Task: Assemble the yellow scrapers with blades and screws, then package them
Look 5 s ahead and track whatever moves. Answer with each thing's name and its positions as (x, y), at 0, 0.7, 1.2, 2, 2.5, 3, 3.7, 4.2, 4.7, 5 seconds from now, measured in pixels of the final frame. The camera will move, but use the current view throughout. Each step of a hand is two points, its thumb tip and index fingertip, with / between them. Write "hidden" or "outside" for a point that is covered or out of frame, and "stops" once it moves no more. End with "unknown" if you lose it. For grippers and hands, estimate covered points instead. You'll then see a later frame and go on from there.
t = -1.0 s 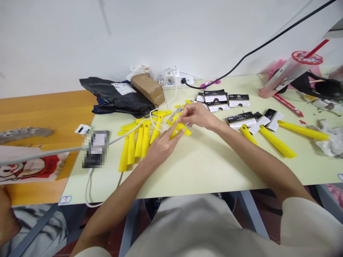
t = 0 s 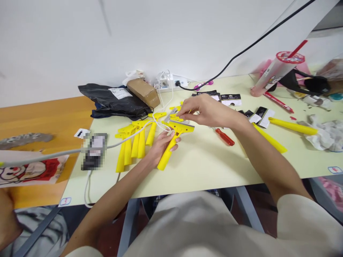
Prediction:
yellow scraper: (170, 145) (167, 144) (166, 143) (165, 141) (166, 142) (164, 143) stops
red-handled screwdriver: (222, 135) (222, 135) (222, 135) (222, 135) (222, 128) (191, 62) (180, 86) (166, 92) (172, 93) (168, 97)
left hand: (178, 133)/(175, 129) (173, 132)/(169, 128) (172, 131)/(169, 128) (169, 130)/(166, 127) (169, 131)/(166, 128) (169, 130)/(166, 127) (170, 131)/(166, 127) (169, 131)/(164, 129) stops
right hand: (182, 117)/(178, 120) (184, 125)/(182, 129) (181, 126)/(181, 128) (188, 120)/(189, 116) (223, 130)/(225, 131) (181, 60)/(204, 51) (181, 82)/(179, 70) (175, 108)/(157, 76) (175, 107)/(169, 82) (180, 113)/(164, 82)

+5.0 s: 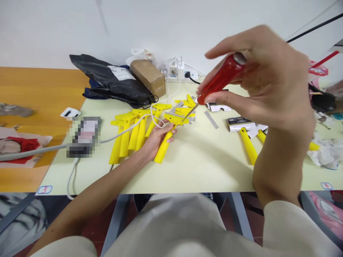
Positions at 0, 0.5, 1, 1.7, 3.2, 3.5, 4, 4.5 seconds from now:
red-handled screwdriver: (214, 84) (224, 87) (220, 88) (219, 87) (223, 87) (223, 89) (221, 83) (220, 86)
right hand: (206, 109)/(209, 61) (208, 107)/(207, 61) (208, 112)/(201, 68) (208, 114)/(206, 76) (207, 103)/(206, 74) (208, 108)/(205, 80) (206, 102)/(209, 70) (203, 108)/(208, 76)

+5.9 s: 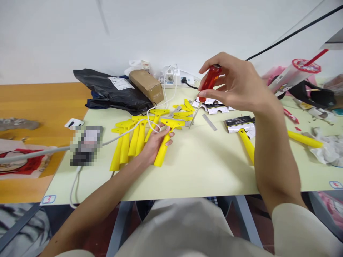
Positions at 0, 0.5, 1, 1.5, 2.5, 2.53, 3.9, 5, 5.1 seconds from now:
red-handled screwdriver: (205, 89) (219, 78) (200, 90) (192, 95) (193, 94) (192, 95) (178, 96) (181, 91) (182, 92)
left hand: (173, 129)/(166, 126) (178, 135)/(172, 130) (178, 134)/(172, 131) (178, 134)/(172, 131) (177, 134)/(172, 131) (178, 134)/(173, 131) (175, 132)/(171, 129) stops
right hand: (202, 99)/(201, 76) (202, 99)/(208, 47) (192, 110)/(188, 75) (189, 115)/(183, 83) (189, 116)/(182, 80) (189, 116)/(182, 80) (181, 117)/(164, 66) (182, 106)/(165, 66) (180, 108)/(166, 65)

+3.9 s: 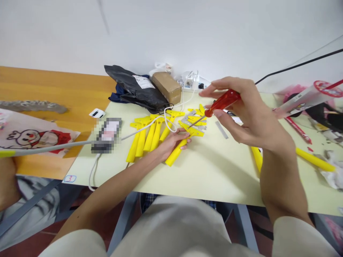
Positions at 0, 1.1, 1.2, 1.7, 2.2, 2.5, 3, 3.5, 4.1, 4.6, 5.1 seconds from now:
yellow scraper: (181, 145) (182, 145) (182, 145) (182, 143) (182, 147) (184, 149) (184, 146) (184, 146) (184, 148) (185, 149) (188, 148)
red-handled screwdriver: (215, 107) (216, 102) (217, 104) (204, 86) (213, 95) (214, 106) (211, 110) (211, 110) (206, 111) (207, 111) outside
left hand: (192, 135)/(186, 132) (192, 133)/(187, 132) (193, 134)/(186, 132) (192, 133)/(186, 131) (194, 136)/(187, 132) (197, 138)/(188, 133) (196, 139)/(188, 133) stops
right hand: (210, 125)/(214, 83) (212, 115)/(210, 81) (209, 116)/(211, 81) (200, 93)/(195, 73) (208, 104)/(201, 80) (203, 114)/(199, 100) (204, 112)/(199, 106) (197, 119)/(204, 103) (189, 122)/(195, 106) (190, 121)/(197, 106) (222, 100)/(230, 61)

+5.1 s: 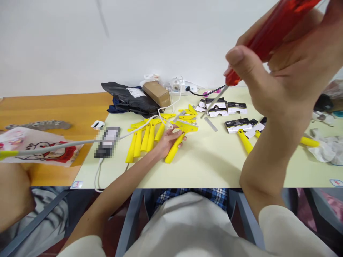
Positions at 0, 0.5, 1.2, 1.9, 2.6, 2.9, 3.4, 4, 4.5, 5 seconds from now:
yellow scraper: (178, 141) (180, 144) (187, 138) (175, 75) (158, 68) (157, 65) (181, 69) (182, 74) (183, 91) (186, 107)
red-handled screwdriver: (257, 50) (191, 102) (208, 95) (222, 89) (201, 114) (201, 107) (202, 105) (203, 101) (202, 106) (212, 94)
black and white packaging card: (218, 113) (218, 113) (218, 113) (227, 109) (202, 126) (200, 115) (183, 113) (192, 110) (178, 110) (196, 95)
left hand: (184, 133)/(178, 128) (186, 134)/(185, 131) (192, 129)/(187, 126) (168, 57)/(172, 54) (157, 43)/(151, 42) (159, 47)/(151, 48) (181, 47)/(171, 53) (189, 63)/(173, 54) (187, 75)/(180, 65) (193, 96)/(194, 93)
right hand: (178, 89)/(182, 64) (188, 108)/(192, 108) unknown

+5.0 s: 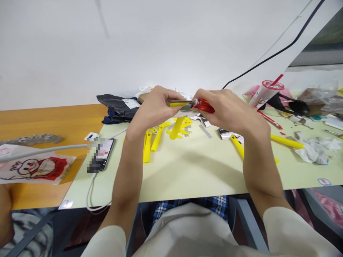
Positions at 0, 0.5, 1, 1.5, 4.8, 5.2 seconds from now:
yellow scraper: (180, 118) (183, 111) (189, 110) (181, 117) (227, 157) (227, 157)
red-handled screwdriver: (203, 106) (220, 90) (229, 79) (225, 87) (213, 114) (187, 124)
black and white packaging card: (188, 107) (192, 92) (203, 87) (209, 98) (231, 138) hidden
left hand: (185, 108)/(187, 106) (199, 97)/(190, 84) (202, 104)/(194, 94) (198, 116)/(191, 108) (180, 135)/(182, 136) (180, 138)/(185, 137)
right hand: (205, 109)/(197, 108) (203, 93)/(208, 90) (208, 82)/(213, 86) (207, 91)/(217, 92) (202, 120)/(209, 122) (189, 132)/(188, 127)

